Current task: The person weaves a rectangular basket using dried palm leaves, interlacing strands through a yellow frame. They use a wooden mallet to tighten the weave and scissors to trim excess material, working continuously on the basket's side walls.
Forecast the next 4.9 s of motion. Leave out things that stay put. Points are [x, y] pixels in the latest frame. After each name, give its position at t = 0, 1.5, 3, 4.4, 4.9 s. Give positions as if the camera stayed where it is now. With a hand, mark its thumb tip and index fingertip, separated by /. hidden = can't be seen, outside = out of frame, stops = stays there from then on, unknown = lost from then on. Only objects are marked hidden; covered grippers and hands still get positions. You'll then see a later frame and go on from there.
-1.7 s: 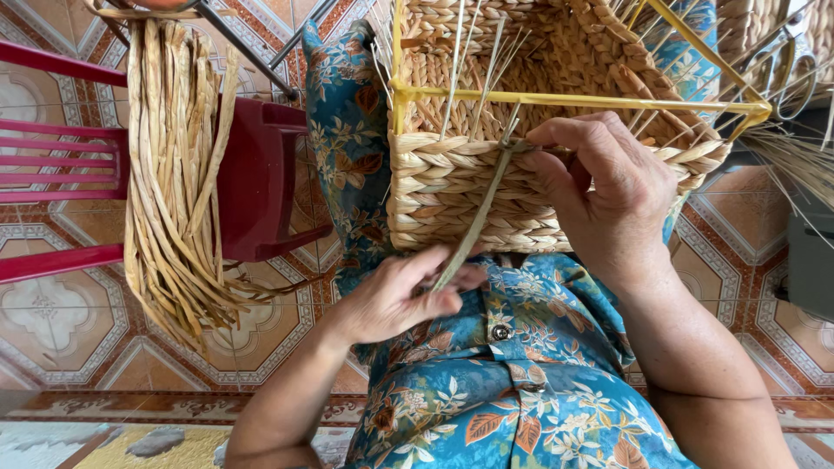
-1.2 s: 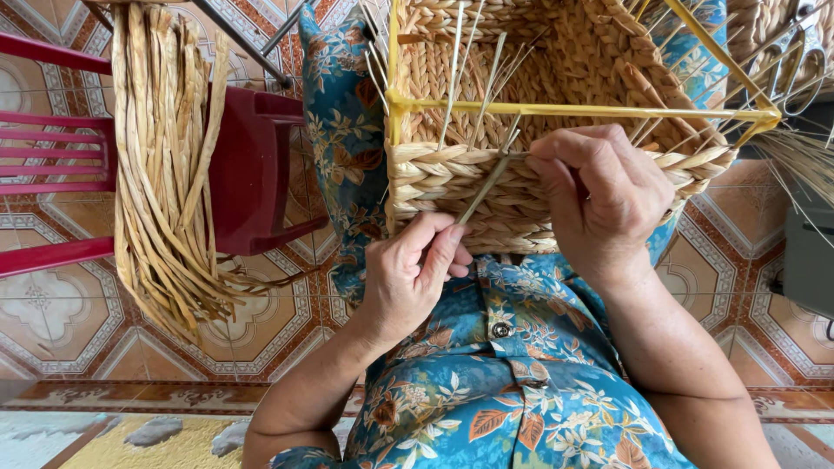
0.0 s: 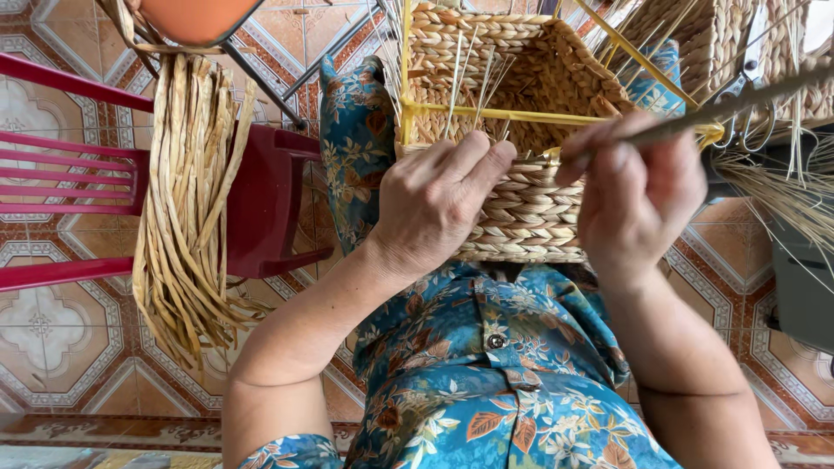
flat greenish dried leaf strand: [665, 129] [568, 155] [542, 82] [597, 265] [595, 56]
left hand: [489, 161]/[505, 145] [500, 146]/[494, 145] [506, 182]/[520, 152] [494, 171]/[515, 139] [524, 154]/[516, 143]
right hand: [617, 148]/[611, 147] [579, 125]/[571, 97] [534, 150]/[525, 121] [535, 223]/[532, 208] [659, 22]/[642, 35]

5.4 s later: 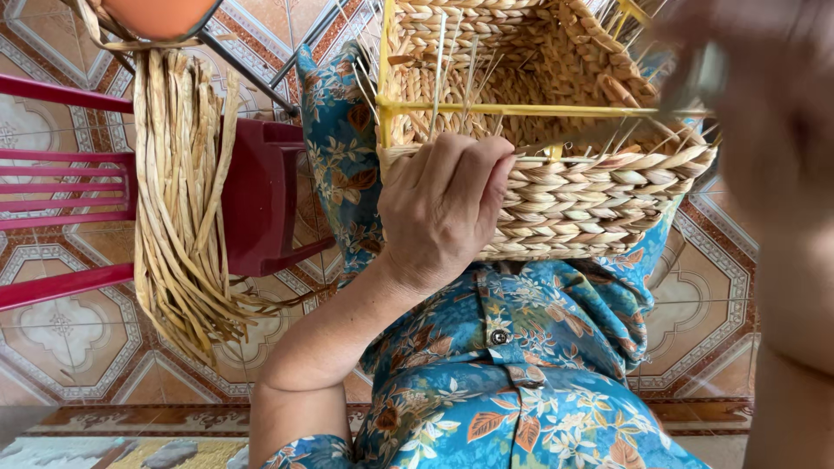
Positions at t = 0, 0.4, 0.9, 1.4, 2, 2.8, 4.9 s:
woven basket with yellow frame: [528, 124] [542, 126] [547, 141] [552, 119] [533, 128] [533, 122] [524, 117]
flat greenish dried leaf strand: [564, 122] [540, 183] [524, 154] [552, 57] [542, 73] [515, 85] [569, 85]
left hand: [516, 154]/[503, 148] [503, 165]/[499, 155] [501, 159]/[491, 153] [499, 183]/[512, 165] [495, 191]/[515, 164] [493, 164]/[512, 135] [509, 157]/[503, 143]

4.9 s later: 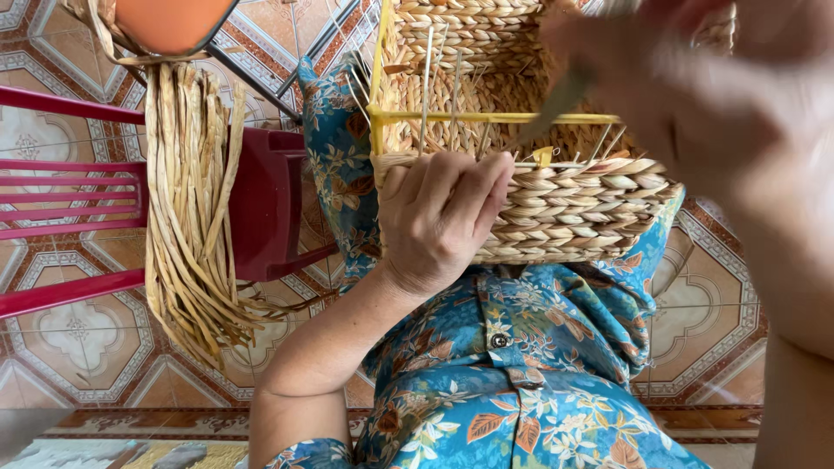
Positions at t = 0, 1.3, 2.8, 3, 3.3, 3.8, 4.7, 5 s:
woven basket with yellow frame: [521, 128] [530, 128] [535, 135] [533, 136] [541, 138] [535, 134] stops
flat greenish dried leaf strand: [563, 98] hidden [533, 103] [526, 119] [534, 132] [568, 278] [573, 72] [501, 139]
left hand: [509, 166]/[502, 153] [517, 194]/[518, 168] [511, 187]/[513, 156] [509, 174]/[514, 156] [510, 176]/[520, 155] [492, 174]/[519, 152] [523, 174]/[519, 145] [518, 173]/[520, 141]

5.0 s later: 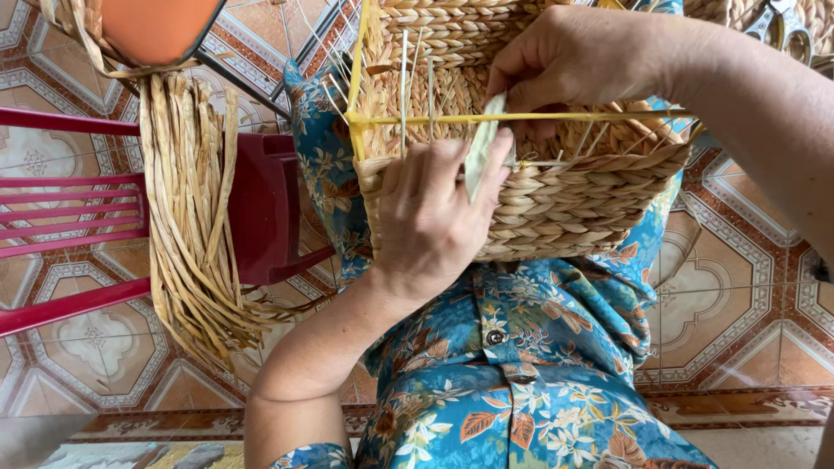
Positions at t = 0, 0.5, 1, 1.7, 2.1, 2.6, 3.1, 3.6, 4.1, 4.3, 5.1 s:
flat greenish dried leaf strand: [486, 133] [521, 80] [522, 87] [523, 98] [522, 104] [522, 107] [516, 202] [551, 251] [669, 217] [663, 118] [497, 117]
left hand: [502, 169]/[500, 138] [490, 194]/[510, 164] [493, 197]/[512, 167] [499, 198]/[519, 174] [500, 198]/[521, 176] [517, 191]/[509, 175] [535, 298]/[539, 278] [500, 166]/[496, 144] [475, 171]/[507, 146] [492, 178]/[533, 165] [501, 170]/[514, 136]
right hand: [503, 114]/[495, 112] outside/[525, 13] unknown

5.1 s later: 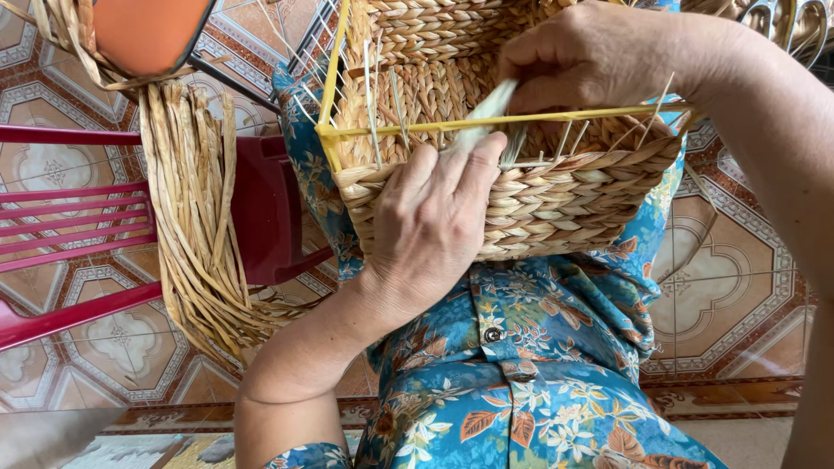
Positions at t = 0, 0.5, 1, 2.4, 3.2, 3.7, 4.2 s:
flat greenish dried leaf strand: [487, 112] [533, 83] [538, 76] [533, 127] [592, 233] [565, 97] [529, 106]
left hand: [489, 169]/[498, 134] [492, 169]/[494, 145] [487, 193]/[519, 167] [499, 162]/[502, 128] [499, 179]/[509, 159] [493, 185]/[518, 142] [456, 186]/[455, 146]
right hand: [519, 111]/[512, 110] [543, 1]/[555, 14] [552, 21]/[536, 33] [600, 158]/[596, 134] [681, 334]/[678, 319] [560, 38]/[543, 23] [532, 85]/[514, 94]

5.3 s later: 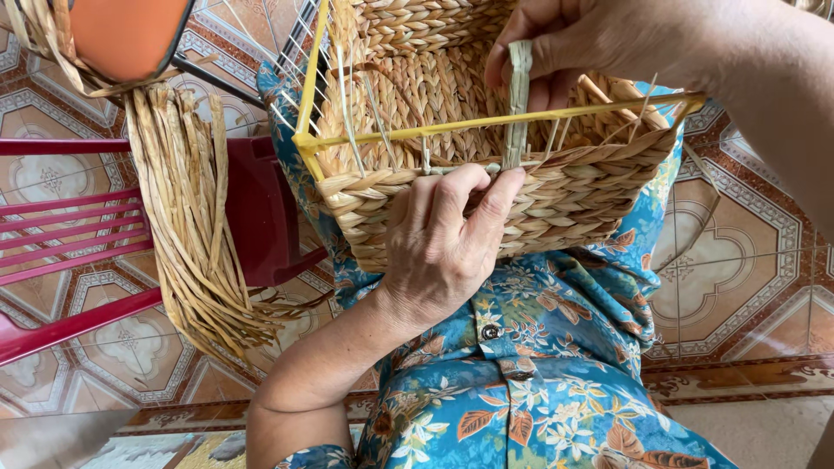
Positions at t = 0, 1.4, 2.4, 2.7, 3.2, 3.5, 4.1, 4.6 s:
woven basket with yellow frame: [480, 130] [479, 134] [469, 128] [482, 122] [477, 106] [465, 116] [471, 123] [474, 121]
flat greenish dried leaf strand: [519, 98] [521, 137] [549, 137] [518, 117] [521, 92] [524, 67] [522, 84] [530, 114]
left hand: [499, 199]/[518, 170] [498, 178]/[510, 149] [479, 206]/[512, 175] [492, 177]/[514, 136] [356, 187]/[366, 152] [451, 179]/[455, 148] [516, 157]/[513, 152] [525, 159]/[512, 153]
right hand: [512, 58]/[495, 64] [531, 197]/[528, 176] [574, 121]/[582, 106] [534, 69]/[506, 50] [526, 76]/[509, 64] [517, 22]/[536, 34] [538, 43]/[531, 31] [530, 91]/[517, 90]

